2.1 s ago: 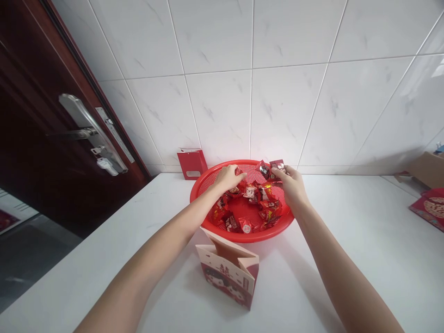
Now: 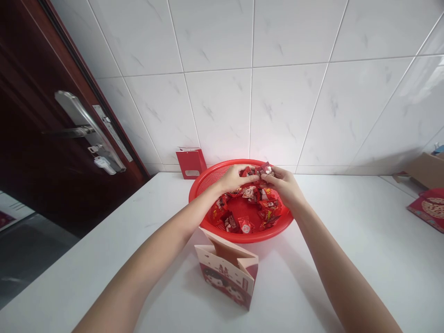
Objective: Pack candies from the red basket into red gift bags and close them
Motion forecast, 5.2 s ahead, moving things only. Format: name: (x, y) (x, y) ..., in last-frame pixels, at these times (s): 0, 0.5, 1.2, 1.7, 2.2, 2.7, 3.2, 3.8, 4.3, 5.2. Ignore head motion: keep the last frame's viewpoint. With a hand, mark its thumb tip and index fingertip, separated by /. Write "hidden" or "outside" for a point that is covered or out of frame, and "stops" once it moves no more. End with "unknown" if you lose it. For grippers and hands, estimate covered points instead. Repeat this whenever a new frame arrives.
red and cream gift bag with cartoon couple: (228, 272) (228, 272) (228, 272) (228, 272) (228, 272) (228, 272) (228, 272) (243, 273) (241, 276) (240, 283)
handful of red wrapped candies: (262, 171) (260, 171) (250, 165) (262, 170) (273, 164) (271, 163) (270, 164) (254, 197) (244, 236) (240, 251)
left hand: (260, 176)/(255, 179) (260, 175)/(258, 175) (255, 165)/(252, 165) (259, 167)/(264, 164) (264, 202)/(264, 193) (247, 211)/(254, 210) (214, 210)/(209, 221) (233, 239)/(241, 236) (224, 266)/(245, 254) (216, 262)/(249, 233)
right hand: (260, 174)/(262, 175) (261, 175)/(262, 176) (257, 170)/(257, 168) (255, 173)/(260, 169) (271, 161)/(278, 164) (270, 162)/(277, 164) (270, 161)/(274, 163) (255, 197)/(260, 193) (250, 235)/(269, 236) (249, 256)/(241, 253)

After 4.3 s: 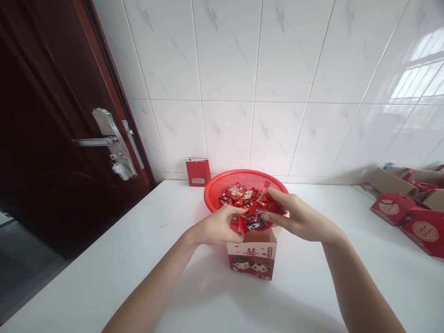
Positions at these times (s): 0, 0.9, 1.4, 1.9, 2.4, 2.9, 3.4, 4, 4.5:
red and cream gift bag with cartoon couple: (253, 253) (251, 261) (252, 268) (252, 259) (252, 261) (247, 250) (247, 252) (250, 252) (250, 256)
handful of red wrapped candies: (258, 215) (252, 233) (255, 244) (250, 249) (253, 249) (250, 233) (258, 227) (250, 230) (248, 229)
left hand: (243, 239)/(257, 231) (236, 239)/(257, 220) (238, 248)/(262, 232) (240, 251)/(265, 224) (238, 265)/(264, 227) (246, 247)/(261, 221) (247, 246)/(258, 229) (241, 242)/(252, 218) (236, 238)/(252, 218)
right hand: (263, 213)/(275, 214) (258, 235)/(253, 234) (262, 240)/(259, 248) (264, 243)/(264, 257) (274, 248)/(269, 264) (261, 225)/(253, 233) (269, 223)/(264, 231) (261, 223)/(247, 227) (255, 224)/(246, 225)

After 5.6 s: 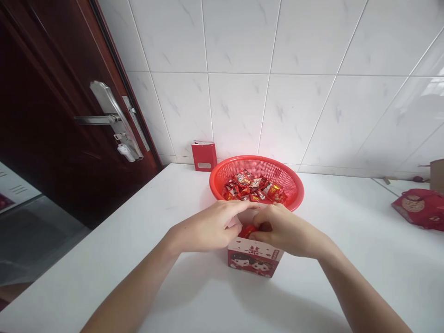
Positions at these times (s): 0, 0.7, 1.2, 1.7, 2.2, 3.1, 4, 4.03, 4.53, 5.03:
red and cream gift bag with cartoon couple: (255, 253) (256, 254) (257, 256) (258, 256) (261, 255) (252, 219) (260, 226) (260, 228) (260, 236) (259, 233)
left hand: (238, 227)/(259, 207) (238, 225)/(263, 205) (241, 229)/(266, 207) (243, 229)/(265, 208) (245, 228)/(265, 209) (238, 188)/(236, 162) (238, 187)/(239, 176) (238, 188)/(239, 177) (236, 194)/(239, 182) (236, 195)/(244, 184)
right hand: (255, 233)/(259, 244) (251, 226)/(250, 234) (252, 234)/(256, 249) (256, 238)/(268, 245) (257, 225)/(273, 242) (268, 203)/(263, 200) (274, 185)/(270, 189) (274, 185)/(269, 185) (275, 186)/(267, 180) (273, 187)/(269, 190)

